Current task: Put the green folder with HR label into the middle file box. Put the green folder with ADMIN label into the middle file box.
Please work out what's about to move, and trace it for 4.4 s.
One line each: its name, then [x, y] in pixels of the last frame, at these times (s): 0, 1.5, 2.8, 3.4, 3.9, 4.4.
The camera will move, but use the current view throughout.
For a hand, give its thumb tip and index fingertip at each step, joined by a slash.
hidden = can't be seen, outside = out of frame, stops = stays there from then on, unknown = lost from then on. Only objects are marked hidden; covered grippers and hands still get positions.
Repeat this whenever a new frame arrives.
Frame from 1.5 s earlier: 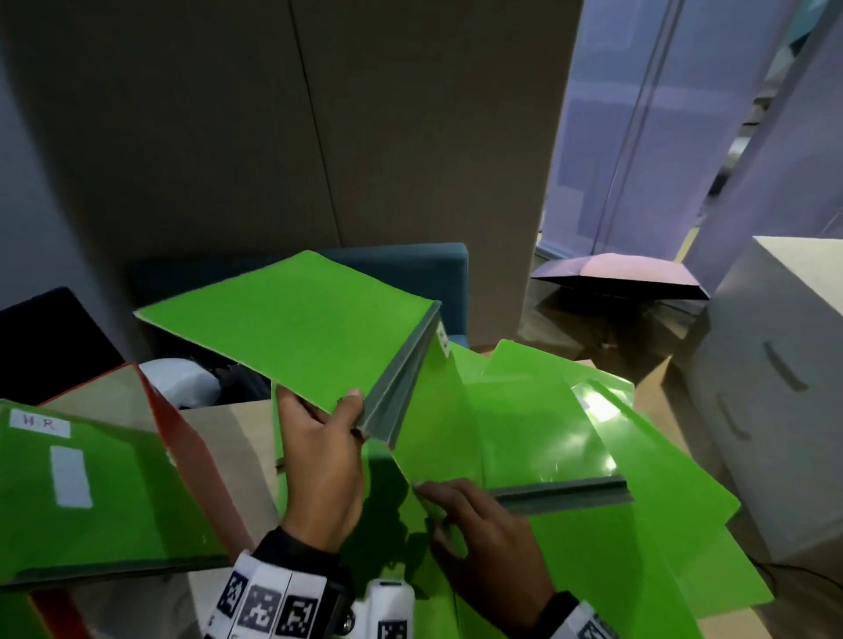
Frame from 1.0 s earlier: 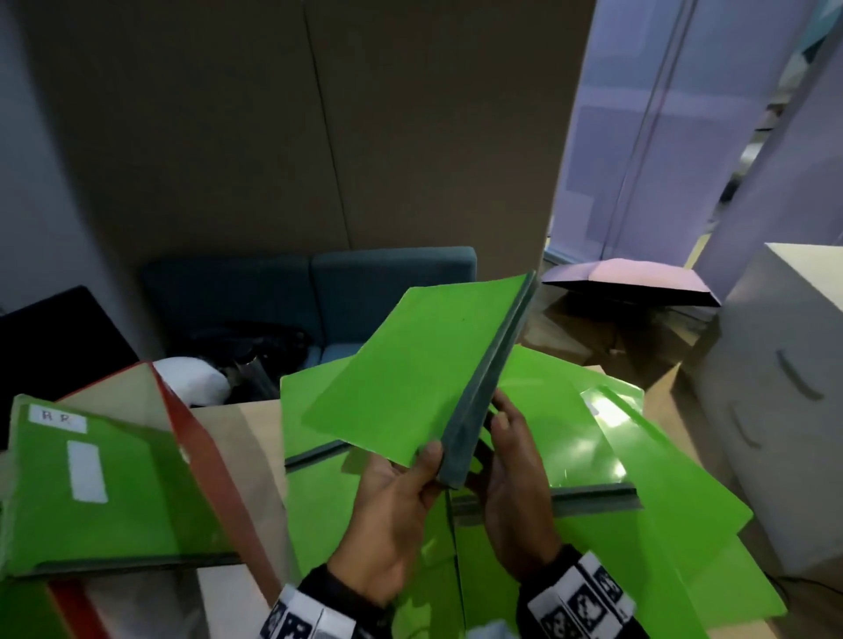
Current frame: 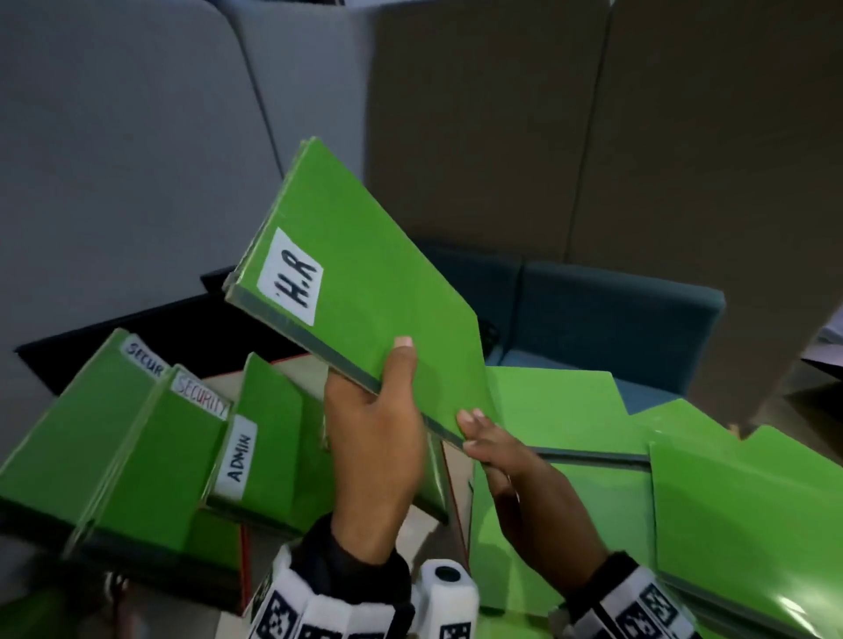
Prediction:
green folder with H.R label: [362, 290] [367, 382] [346, 401] stops
green folder with black ADMIN label: [751, 573] [751, 573] outside outside outside outside
left hand: [416, 337]/[418, 329] [439, 421]/[408, 356] [702, 600]/[659, 534] outside outside/[762, 448] [678, 467]/[663, 407]
right hand: [485, 480]/[458, 447] [446, 508]/[423, 502] outside outside [835, 546]/[792, 541] [785, 569]/[727, 529]

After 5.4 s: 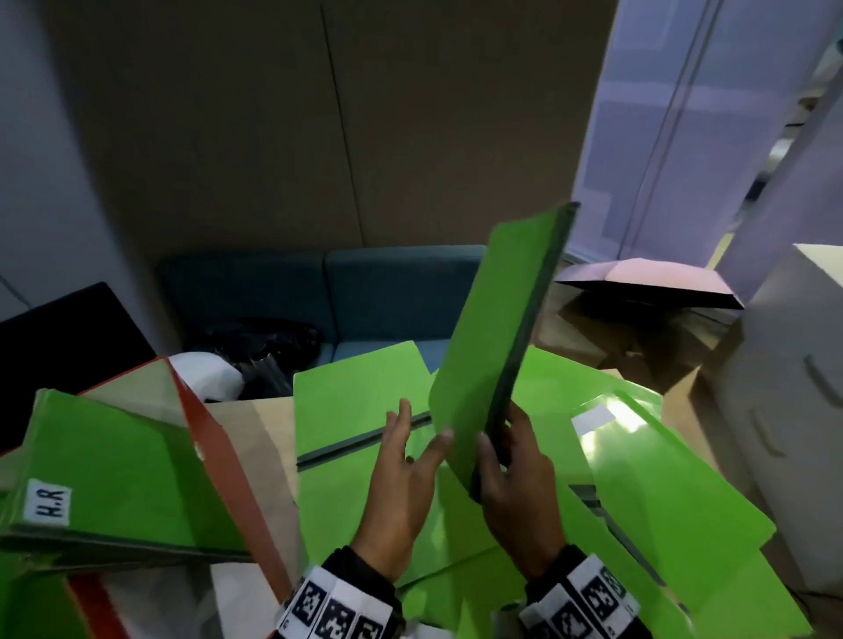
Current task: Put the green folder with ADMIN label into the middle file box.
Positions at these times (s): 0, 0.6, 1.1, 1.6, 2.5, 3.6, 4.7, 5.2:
green folder with black ADMIN label: [498, 336] [202, 345] outside outside [1, 602] stops
green folder with black ADMIN label: [356, 444] [356, 444] [356, 444] [356, 444] [356, 444] [386, 444] [399, 365] [422, 399]
left hand: [457, 422]/[404, 385] [127, 392]/[77, 362] unknown
right hand: [477, 433]/[483, 396] [312, 491]/[279, 445] [11, 623]/outside outside [74, 637]/outside [480, 467]/[479, 479] [514, 428]/[513, 433] [536, 383]/[541, 381]

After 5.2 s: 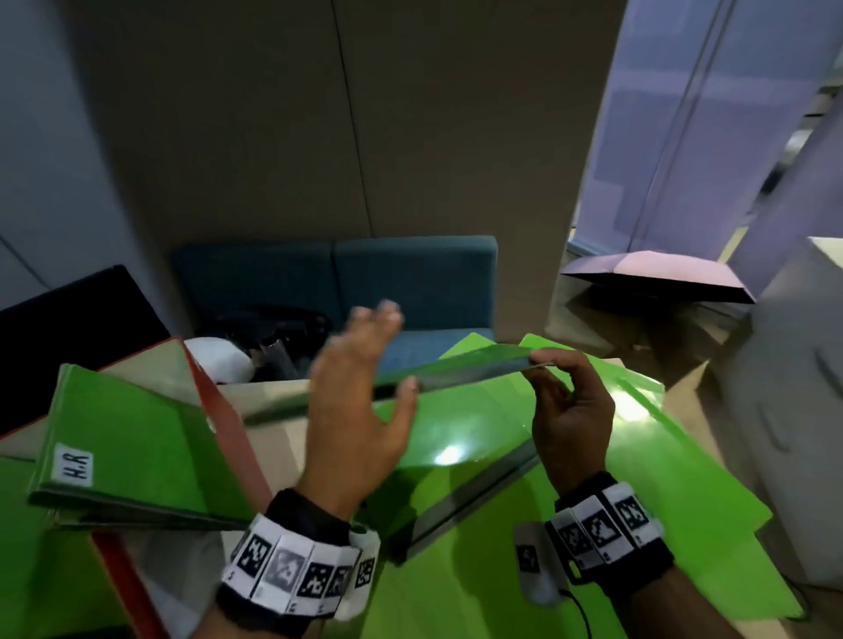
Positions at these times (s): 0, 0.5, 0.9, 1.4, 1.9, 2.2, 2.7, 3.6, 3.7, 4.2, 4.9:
green folder with black ADMIN label: [421, 377] [443, 388] [256, 345] outside outside outside outside [43, 568] stops
green folder with red ADMIN label: [468, 498] [468, 498] [468, 498] [468, 498] [468, 498] [468, 498] [468, 498] [468, 498] [468, 498] [477, 487] [467, 478]
left hand: [416, 378]/[389, 311] [383, 375]/[376, 366] [223, 399]/[167, 368] unknown
right hand: [531, 362]/[535, 359] [427, 418]/[427, 369] [290, 480]/[287, 405] [34, 571]/[15, 475] outside outside outside [249, 469]/[235, 465] [310, 451]/[300, 445] [537, 472]/[534, 448] [562, 455]/[563, 449]

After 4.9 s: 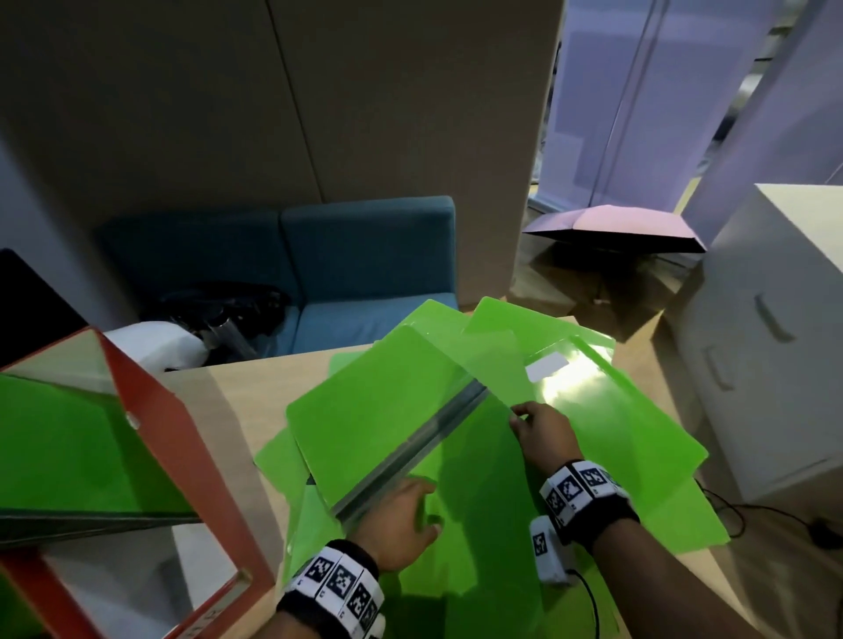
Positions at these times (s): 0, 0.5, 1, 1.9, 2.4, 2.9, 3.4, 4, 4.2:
green folder with red ADMIN label: [415, 451] [408, 408] [410, 393] [404, 418] [414, 385] [367, 367] [268, 375] outside hidden
left hand: [445, 525]/[439, 477] [435, 517]/[450, 452] [386, 484]/[405, 454] [354, 366]/[336, 315] [359, 458]/[338, 463] [275, 422]/[268, 409] [180, 433]/[159, 410] unknown
right hand: [512, 417]/[514, 411] [494, 403]/[497, 383] [490, 383]/[486, 384] [480, 382]/[497, 348] [512, 336]/[512, 331] [490, 351]/[498, 332] [397, 364]/[401, 354] outside outside

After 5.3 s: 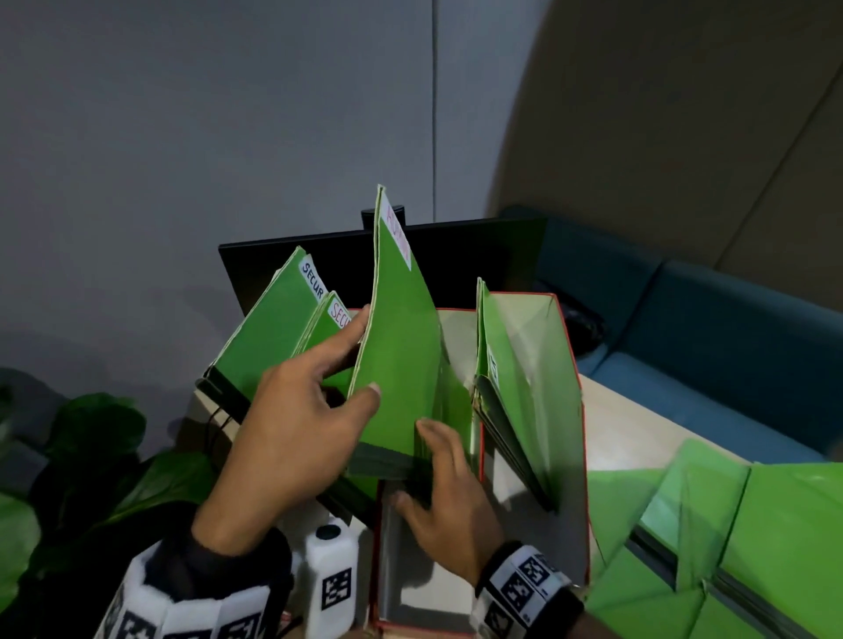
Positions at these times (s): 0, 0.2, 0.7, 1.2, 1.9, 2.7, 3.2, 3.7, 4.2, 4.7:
green folder with red ADMIN label: [398, 349] [389, 366] [412, 383] [476, 404] [697, 535] stops
green folder with small ADMIN label: [777, 586] [777, 586] [777, 586] [777, 586] outside outside outside outside outside outside
left hand: [385, 389]/[381, 301] [374, 379]/[361, 299] [378, 415]/[374, 366] [429, 422]/[424, 379] [807, 637]/[831, 638] outside outside outside [804, 605]/[738, 511] [837, 524]/[807, 448]
right hand: [393, 492]/[414, 421] [377, 501]/[406, 427] [403, 479]/[406, 423] [435, 506]/[427, 492] outside outside outside outside outside outside

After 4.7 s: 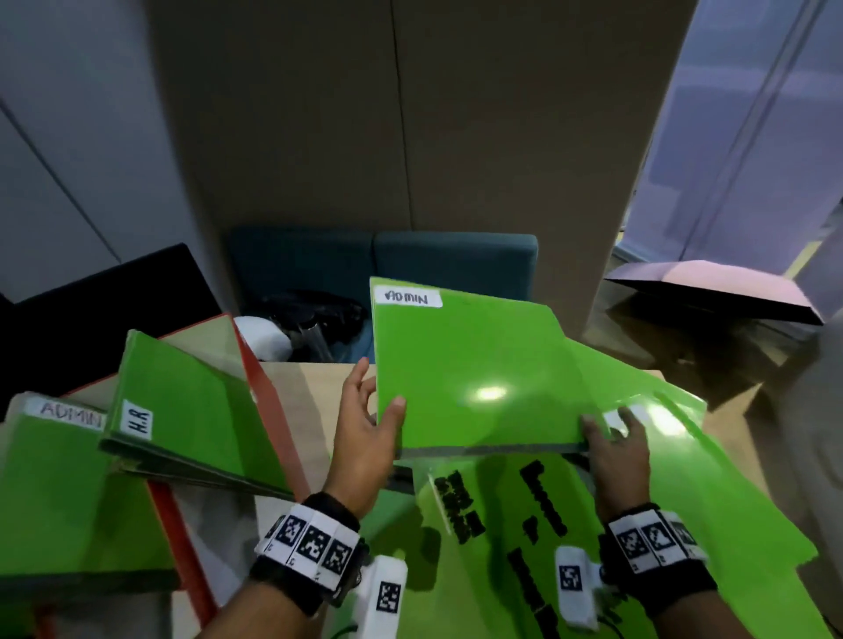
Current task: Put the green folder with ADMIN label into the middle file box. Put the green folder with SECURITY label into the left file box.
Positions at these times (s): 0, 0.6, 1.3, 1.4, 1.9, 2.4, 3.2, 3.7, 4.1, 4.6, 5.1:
green folder with small ADMIN label: [481, 373] [147, 284] outside outside [18, 493] [84, 486] [70, 480] [141, 519] stops
green folder with black scribbles: [577, 485] [577, 485] [577, 485] [577, 485] [577, 485] [577, 485] [577, 485] [577, 485] [609, 498] [607, 502] [578, 494]
left hand: [399, 400]/[372, 358] [42, 349]/outside outside outside outside outside [58, 552]/[44, 520] [373, 478]/[386, 465] [460, 560]/[453, 527] [471, 546]/[440, 530] [474, 482]/[458, 451]
right hand: [583, 416]/[612, 405] [252, 439]/[260, 377] outside outside [32, 628]/[77, 545] [72, 598]/[123, 535] [117, 577]/[92, 568] [443, 478]/[436, 464] [616, 537]/[617, 526] [573, 552]/[581, 510] [513, 526]/[527, 506]

